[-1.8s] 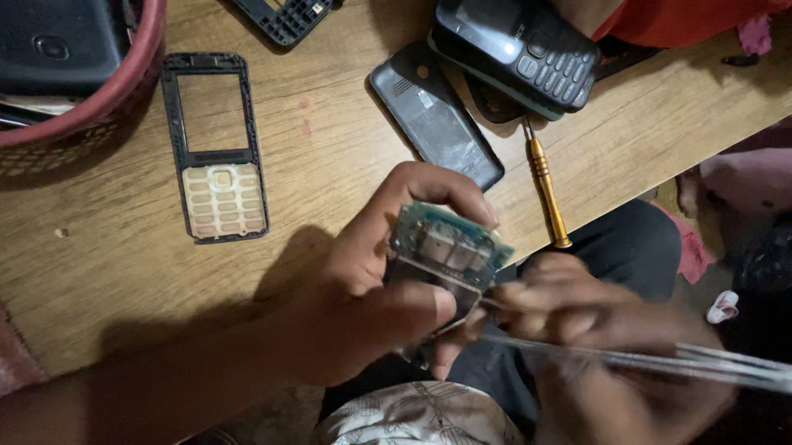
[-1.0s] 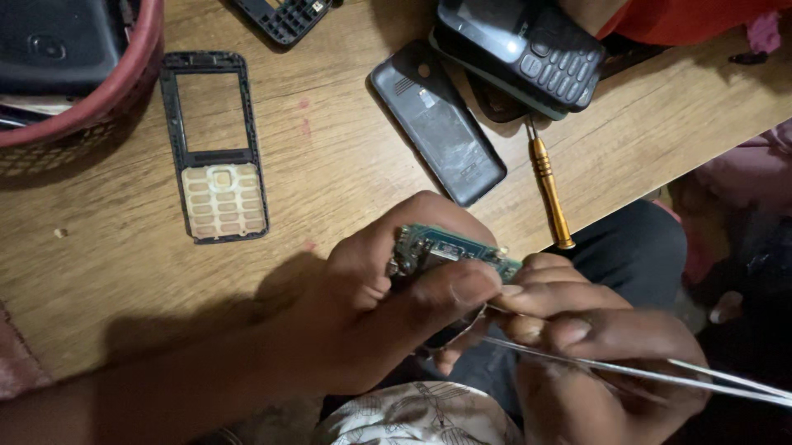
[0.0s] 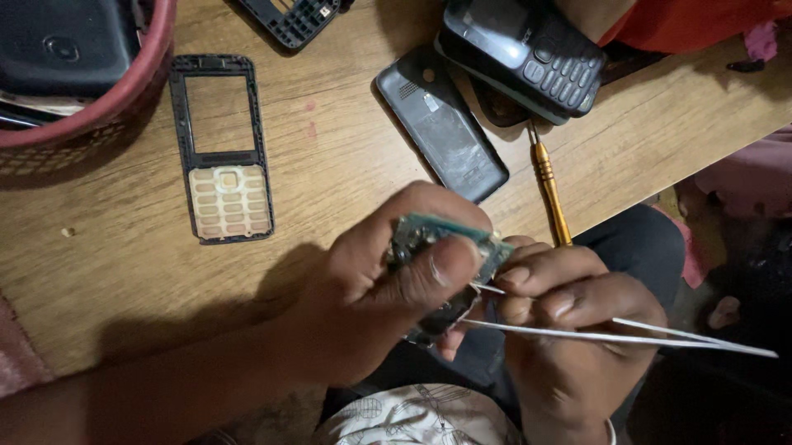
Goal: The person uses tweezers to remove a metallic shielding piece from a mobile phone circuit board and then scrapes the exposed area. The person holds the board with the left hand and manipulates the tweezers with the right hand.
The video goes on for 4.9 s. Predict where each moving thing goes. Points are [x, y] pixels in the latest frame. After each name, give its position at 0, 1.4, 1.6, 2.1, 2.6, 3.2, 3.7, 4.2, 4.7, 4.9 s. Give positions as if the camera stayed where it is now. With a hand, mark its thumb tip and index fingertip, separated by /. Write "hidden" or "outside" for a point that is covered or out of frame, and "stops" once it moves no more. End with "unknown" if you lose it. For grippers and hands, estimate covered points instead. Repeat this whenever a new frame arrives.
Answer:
blue phone circuit board: [443, 274] [440, 262] [498, 269] [501, 288] [480, 286] [434, 195] [409, 181] [410, 181] [422, 182] [445, 181]
metal tweezers: [625, 334] [540, 296] [634, 289] [634, 278] [587, 396] [557, 238] [475, 223] [456, 220] [465, 216] [435, 203]
thin metal shielding piece: [452, 309] [467, 256] [508, 272] [513, 294] [495, 301] [422, 177] [410, 185] [400, 190] [411, 164] [444, 173]
left hand: [449, 253]/[479, 246] [458, 236]/[502, 186] [511, 348]/[516, 209] [491, 373]/[525, 233] [482, 373]/[501, 242] [450, 194]/[464, 183] [411, 144]/[442, 187] [399, 141]/[448, 194] [416, 154]/[467, 215] [442, 182]/[482, 192]
right hand: [536, 329]/[560, 323] [465, 284]/[481, 258] [520, 279]/[516, 271] [514, 321]/[520, 280] [503, 325]/[523, 307] [547, 238]/[540, 216] [453, 242]/[466, 192] [449, 255]/[465, 202] [467, 234]/[482, 209] [504, 241]/[516, 198]

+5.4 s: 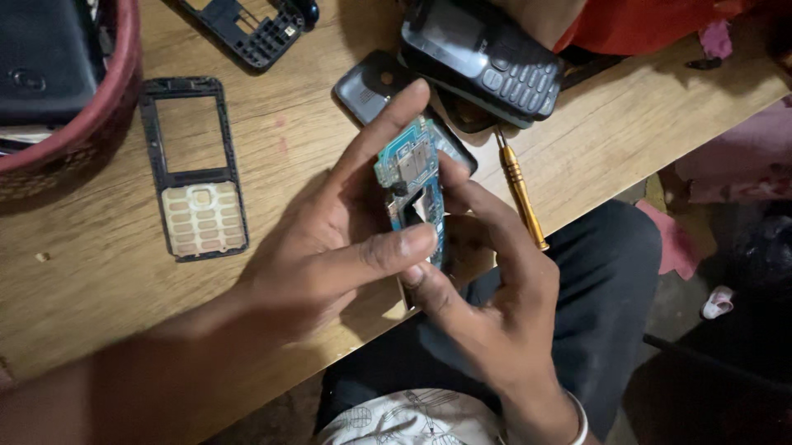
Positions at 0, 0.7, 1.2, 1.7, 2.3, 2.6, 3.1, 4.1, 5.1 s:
blue phone circuit board: [418, 213] [406, 220] [401, 219] [398, 219] [398, 216] [403, 222] [342, 168] [382, 221] [388, 248]
metal tweezers: [394, 210] [394, 210] [394, 210] [394, 210] [394, 210] [394, 210] [394, 210] [599, 216] [539, 279]
thin metal shielding piece: [415, 208] [392, 224] [401, 221] [398, 220] [398, 220] [398, 229] [335, 159] [370, 229] [383, 239]
left hand: [420, 238]/[414, 93] [363, 171]/[383, 181] [388, 181]/[405, 184] [385, 184]/[399, 193] [388, 181]/[404, 191] [390, 185]/[402, 204] [314, 110]/[391, 113] [414, 282]/[420, 224] [366, 200]/[425, 193]
right hand: [410, 272]/[458, 179] [408, 269]/[443, 186] [423, 225]/[433, 189] [414, 230]/[431, 201] [426, 227]/[430, 205] [423, 234]/[430, 208] [454, 214]/[458, 193] [519, 222]/[554, 171] [507, 262]/[510, 235]

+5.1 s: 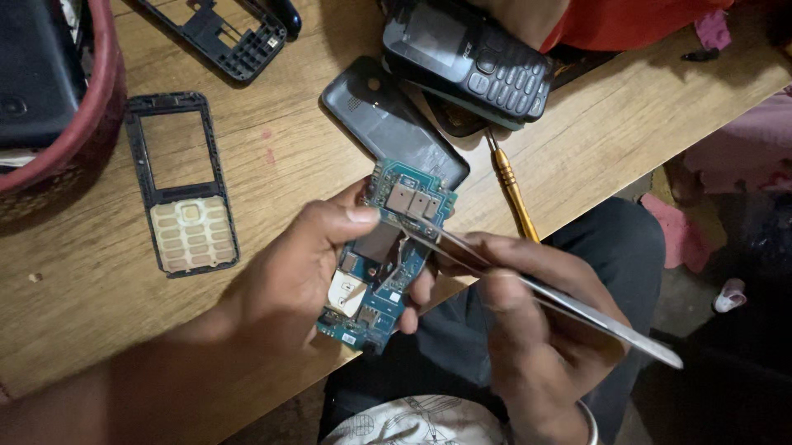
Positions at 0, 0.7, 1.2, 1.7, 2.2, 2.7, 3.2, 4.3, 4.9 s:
blue phone circuit board: [386, 256] [375, 226] [366, 237] [373, 250] [373, 254] [384, 265] [378, 258] [370, 259] [377, 268]
metal tweezers: [535, 287] [526, 245] [481, 259] [478, 264] [480, 287] [459, 263] [460, 263] [445, 264] [446, 265]
thin metal shielding piece: [381, 247] [371, 227] [368, 231] [377, 252] [378, 262] [386, 275] [376, 261] [354, 257] [399, 254]
left hand: [362, 210]/[422, 200] [351, 209]/[428, 181] [336, 169]/[438, 190] [354, 190]/[446, 215] [380, 196]/[434, 246] [401, 217]/[421, 267] [357, 196]/[420, 246] [336, 164]/[433, 254] [365, 200]/[430, 219]
right hand: [504, 269]/[507, 241] [544, 258]/[543, 233] [480, 272]/[465, 234] [477, 277]/[471, 257] [447, 284]/[461, 256] [447, 269]/[448, 264] [448, 271]/[450, 263] [437, 275]/[440, 269] [404, 277]/[407, 259]

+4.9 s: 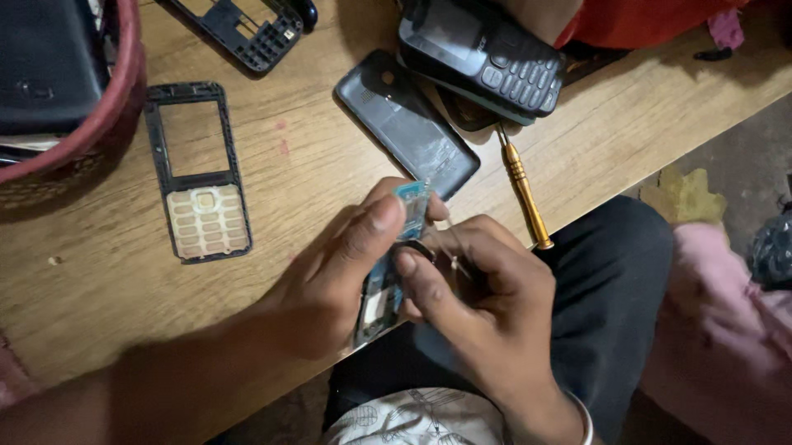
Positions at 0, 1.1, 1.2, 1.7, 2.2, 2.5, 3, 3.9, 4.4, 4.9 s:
blue phone circuit board: [391, 263] [379, 253] [376, 251] [383, 255] [380, 256] [382, 265] [391, 267] [389, 285] [372, 278] [387, 260]
metal tweezers: [458, 262] [468, 251] [465, 242] [392, 347] [494, 233] [432, 362] [398, 272] [414, 324] [515, 255] [531, 216]
thin metal shielding piece: [411, 251] [395, 238] [391, 239] [382, 256] [394, 251] [387, 265] [393, 266] [403, 269] [397, 272] [419, 249]
left hand: [383, 195]/[443, 217] [352, 162]/[423, 205] [350, 163]/[421, 203] [348, 168]/[425, 217] [354, 166]/[427, 221] [365, 179]/[429, 224] [392, 194]/[423, 250] [407, 202]/[416, 277] [395, 197]/[430, 268] [330, 99]/[419, 220]
right hand: [416, 273]/[419, 256] [415, 241]/[401, 232] [419, 246]/[410, 246] [387, 278]/[410, 263] [421, 243]/[406, 249] [397, 292]/[414, 275] [398, 289]/[422, 281] [395, 281]/[421, 280] [489, 254]/[486, 234] [477, 242]/[475, 213]

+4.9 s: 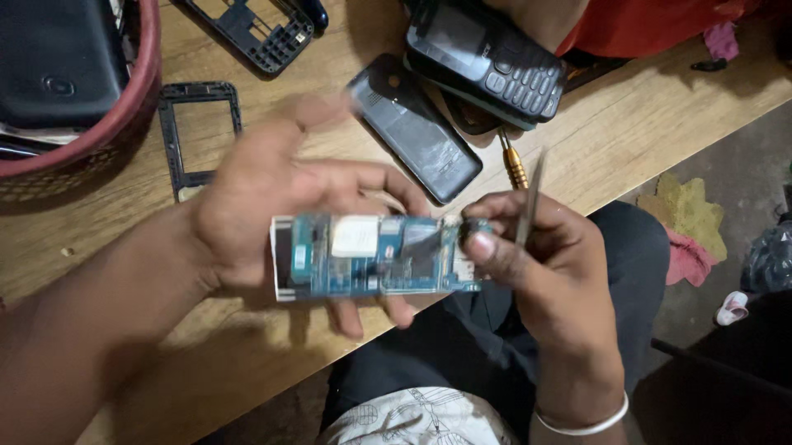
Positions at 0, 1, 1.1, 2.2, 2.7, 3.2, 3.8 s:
blue phone circuit board: [386, 256] [347, 193] [355, 196] [312, 191] [315, 197] [327, 201] [359, 233]
metal tweezers: [528, 213] [436, 261] [433, 261] [415, 253] [406, 259] [418, 266] [448, 282]
thin metal shielding piece: [418, 245] [362, 216] [372, 221] [342, 214] [341, 220] [345, 220] [372, 248]
left hand: [331, 96]/[418, 217] [310, 90]/[393, 176] [320, 90]/[395, 180] [218, 117]/[337, 156] [215, 118]/[339, 178] [261, 98]/[345, 141] [365, 139]/[416, 192]
right hand: [476, 239]/[474, 210] [428, 266]/[420, 263] [427, 268]/[418, 269] [406, 263]/[395, 282] [392, 269]/[389, 288] [412, 274]/[399, 302] [429, 291]/[421, 279]

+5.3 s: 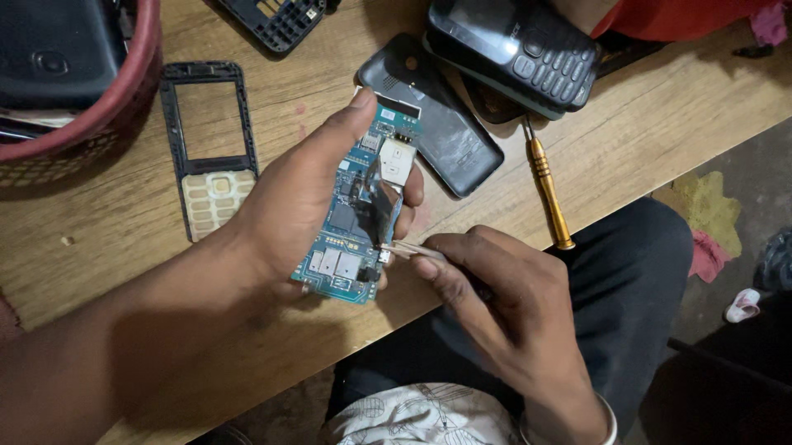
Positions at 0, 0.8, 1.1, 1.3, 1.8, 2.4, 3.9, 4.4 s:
blue phone circuit board: [359, 200] [358, 193] [361, 191] [363, 190] [368, 195] [364, 190] [387, 168] [459, 267]
metal tweezers: [455, 268] [439, 256] [446, 258] [453, 239] [451, 244] [503, 249] hidden hidden
thin metal shielding piece: [385, 208] [385, 195] [388, 192] [394, 191] [400, 192] [398, 183] [472, 170] [472, 170]
left hand: [356, 93]/[414, 188] [334, 73]/[409, 162] [331, 74]/[418, 167] [331, 90]/[399, 140] [330, 94]/[399, 135] [318, 84]/[417, 148] [298, 117]/[426, 133] [469, 276]/[464, 276]
right hand: [426, 266]/[428, 251] [425, 265]/[426, 253] [405, 243]/[400, 228] [438, 245]/[440, 225] [435, 248]/[431, 233] [483, 245]/[462, 237] [451, 252]/[458, 208] [555, 199]/[575, 158]

